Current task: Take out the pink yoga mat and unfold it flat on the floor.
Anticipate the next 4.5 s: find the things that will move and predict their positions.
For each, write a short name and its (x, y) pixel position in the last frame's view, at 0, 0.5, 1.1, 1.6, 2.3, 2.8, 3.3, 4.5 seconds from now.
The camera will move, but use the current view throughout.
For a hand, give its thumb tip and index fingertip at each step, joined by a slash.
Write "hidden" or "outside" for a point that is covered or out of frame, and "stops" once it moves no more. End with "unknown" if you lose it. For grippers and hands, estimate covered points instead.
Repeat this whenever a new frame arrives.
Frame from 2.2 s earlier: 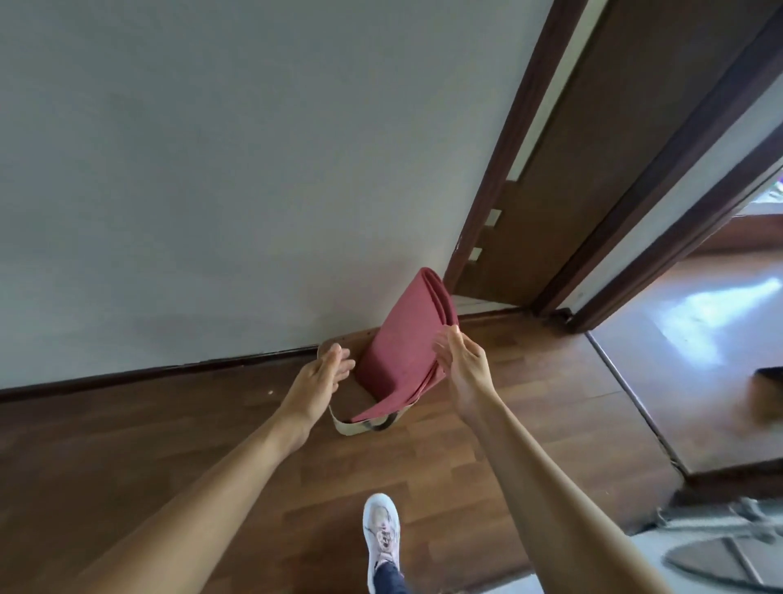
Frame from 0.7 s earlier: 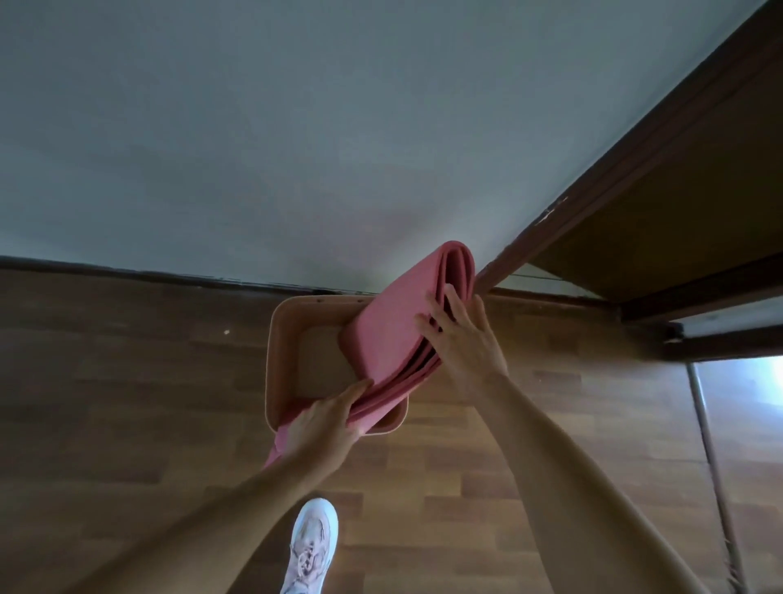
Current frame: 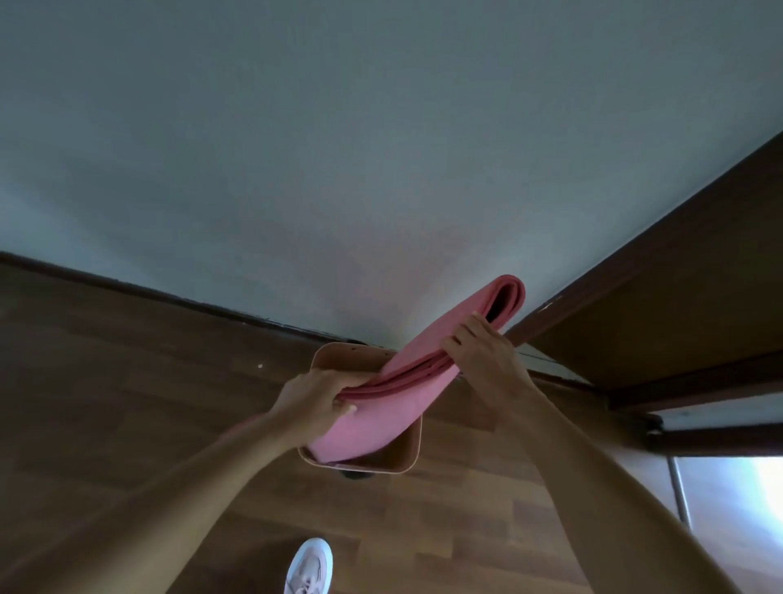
pink yoga mat: (398, 386) (148, 439) outside outside outside outside outside outside
left hand: (357, 405)/(382, 365) (54, 418)/(95, 345) outside outside unknown
right hand: (463, 387)/(454, 357) (329, 314)/(285, 316) outside outside outside outside outside outside

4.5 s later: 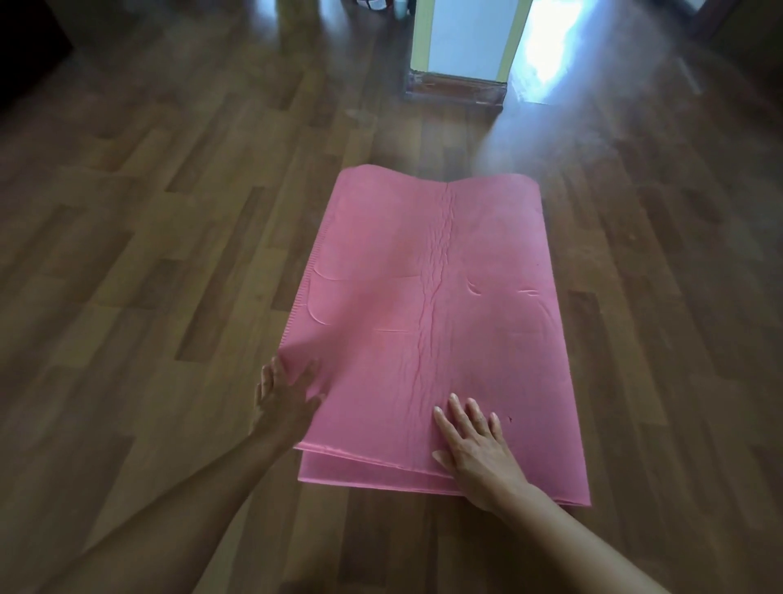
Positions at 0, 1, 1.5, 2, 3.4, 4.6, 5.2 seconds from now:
pink yoga mat: (434, 328) (420, 340) (415, 344) (441, 340) (616, 357) (684, 367) (735, 366)
left hand: (321, 389)/(312, 353) (360, 384)/(384, 351) (410, 395)/(433, 337) (588, 402)/(602, 330) (723, 465)/(729, 415) (751, 473)/(773, 416) outside
right hand: (437, 447)/(439, 402) (393, 319)/(401, 288) (410, 296)/(416, 243) (617, 249)/(626, 181) outside outside outside

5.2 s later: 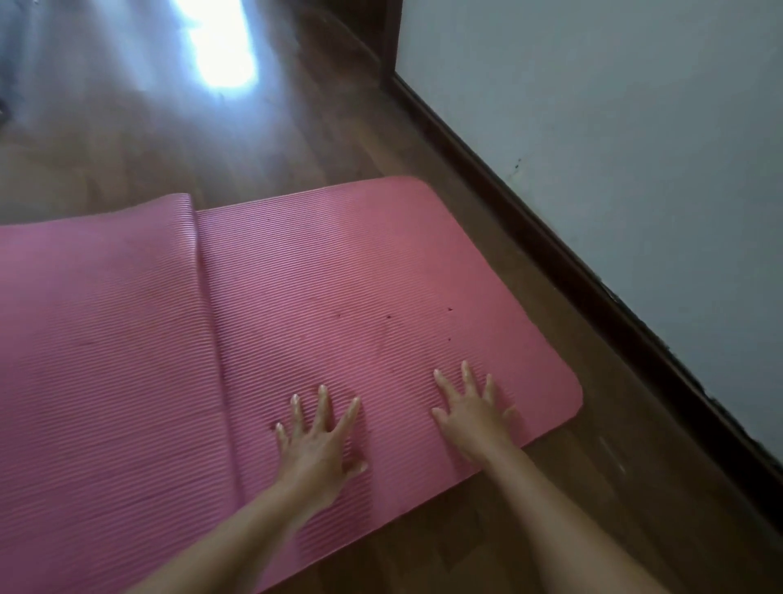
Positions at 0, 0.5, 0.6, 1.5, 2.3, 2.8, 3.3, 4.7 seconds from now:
pink yoga mat: (245, 365) (302, 348) (303, 348) (266, 366) (228, 379) (198, 395) (177, 409) outside
left hand: (363, 460)/(353, 389) (406, 450)/(413, 384) (406, 447)/(407, 380) (313, 435)/(307, 389) (213, 474)/(215, 421) (131, 518)/(157, 463) (41, 586)/(74, 523) outside
right hand: (431, 404)/(435, 366) (484, 384)/(481, 348) (485, 382)/(482, 347) (389, 417)/(395, 368) (311, 446)/(281, 389) (267, 486)/(259, 424) (267, 475)/(255, 420) (101, 542)/(81, 482)

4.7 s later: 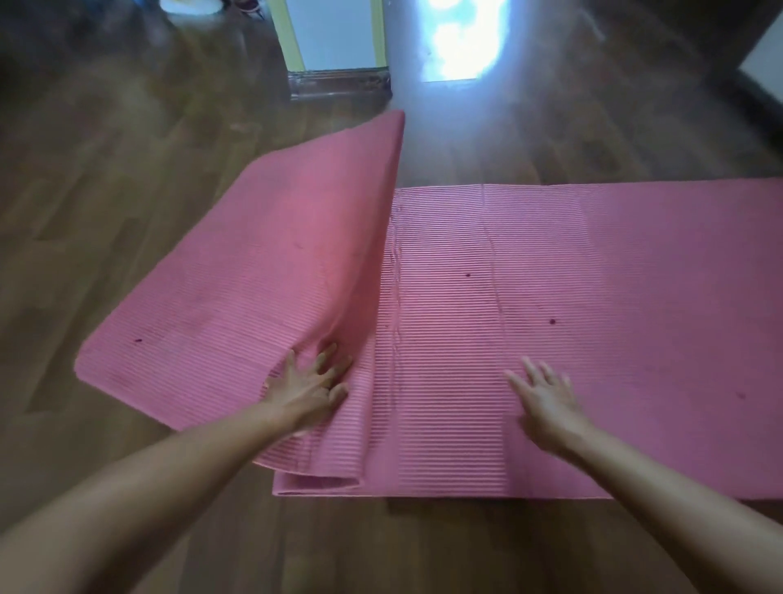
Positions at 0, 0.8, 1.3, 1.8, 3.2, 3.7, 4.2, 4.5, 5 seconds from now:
pink yoga mat: (447, 328) (370, 339) (368, 341) (351, 344) (281, 338) (281, 342) (281, 340) (273, 337) (275, 334)
left hand: (347, 382)/(348, 351) (289, 389)/(291, 349) (280, 381)/(259, 338) (236, 394)/(235, 364) (209, 398)/(211, 358) (211, 404)/(211, 359) (216, 328)/(197, 292) (223, 330)/(202, 298) (211, 299)/(188, 287)
right hand: (522, 408)/(503, 364) (399, 439)/(404, 374) (399, 439)/(405, 373) (400, 439)/(406, 375) (274, 432)/(272, 371) (286, 438)/(275, 376) (284, 433)/(278, 378) (280, 353)/(281, 315) (291, 355)/(299, 313)

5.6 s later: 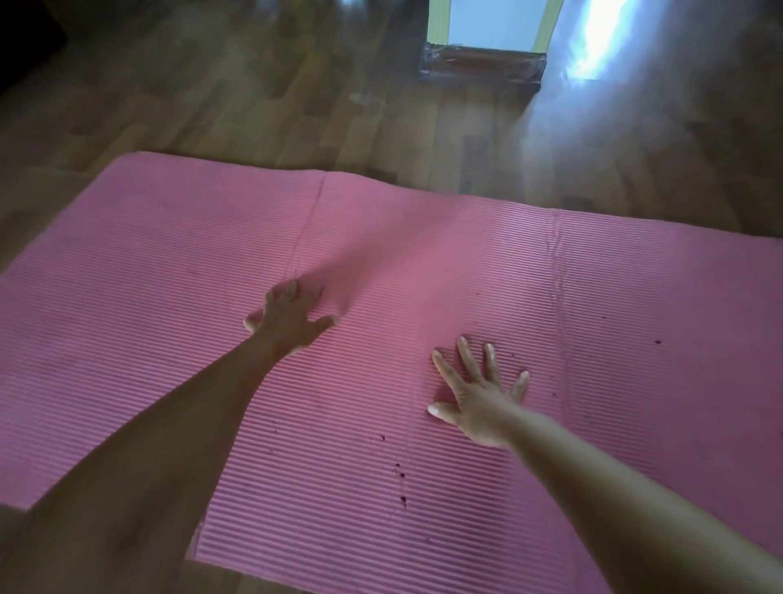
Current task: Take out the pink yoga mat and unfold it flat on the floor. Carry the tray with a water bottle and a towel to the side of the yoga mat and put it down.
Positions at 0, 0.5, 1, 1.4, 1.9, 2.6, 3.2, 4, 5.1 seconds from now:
pink yoga mat: (410, 374) (487, 434) (730, 544) outside hidden hidden hidden hidden hidden
left hand: (336, 317)/(317, 280) (442, 495)/(442, 409) (489, 553)/(509, 462) (508, 580)/(529, 484) (660, 521)/(631, 449) unknown
right hand: (425, 403)/(432, 349) (507, 492)/(522, 416) (535, 544)/(546, 448) (562, 557)/(561, 463) (742, 563)/(728, 486) unknown

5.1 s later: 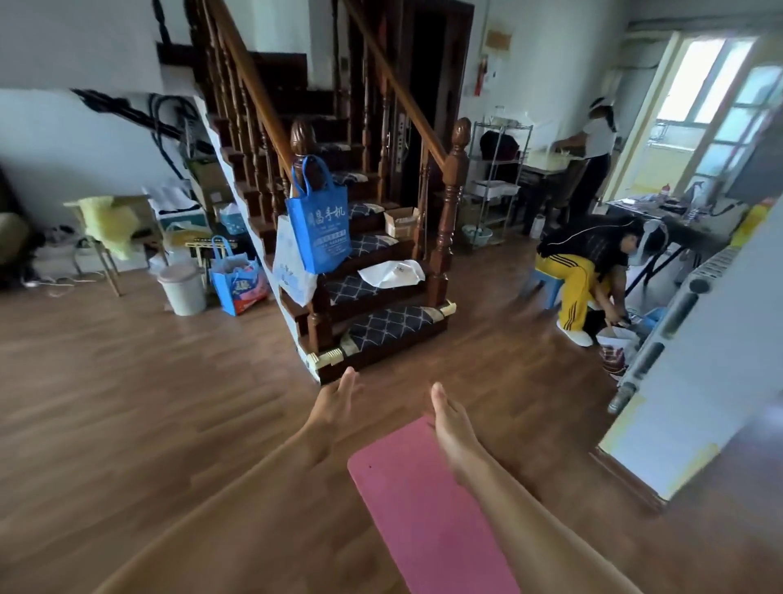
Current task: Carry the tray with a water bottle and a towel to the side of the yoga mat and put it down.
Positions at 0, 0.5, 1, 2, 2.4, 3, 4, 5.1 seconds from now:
left hand: (351, 368)/(360, 376) (240, 348)/(252, 355) (168, 331)/(182, 337) outside unknown
right hand: (435, 383)/(431, 391) (319, 338)/(311, 349) (261, 302)/(253, 317) (74, 266)/(72, 282) outside outside outside outside

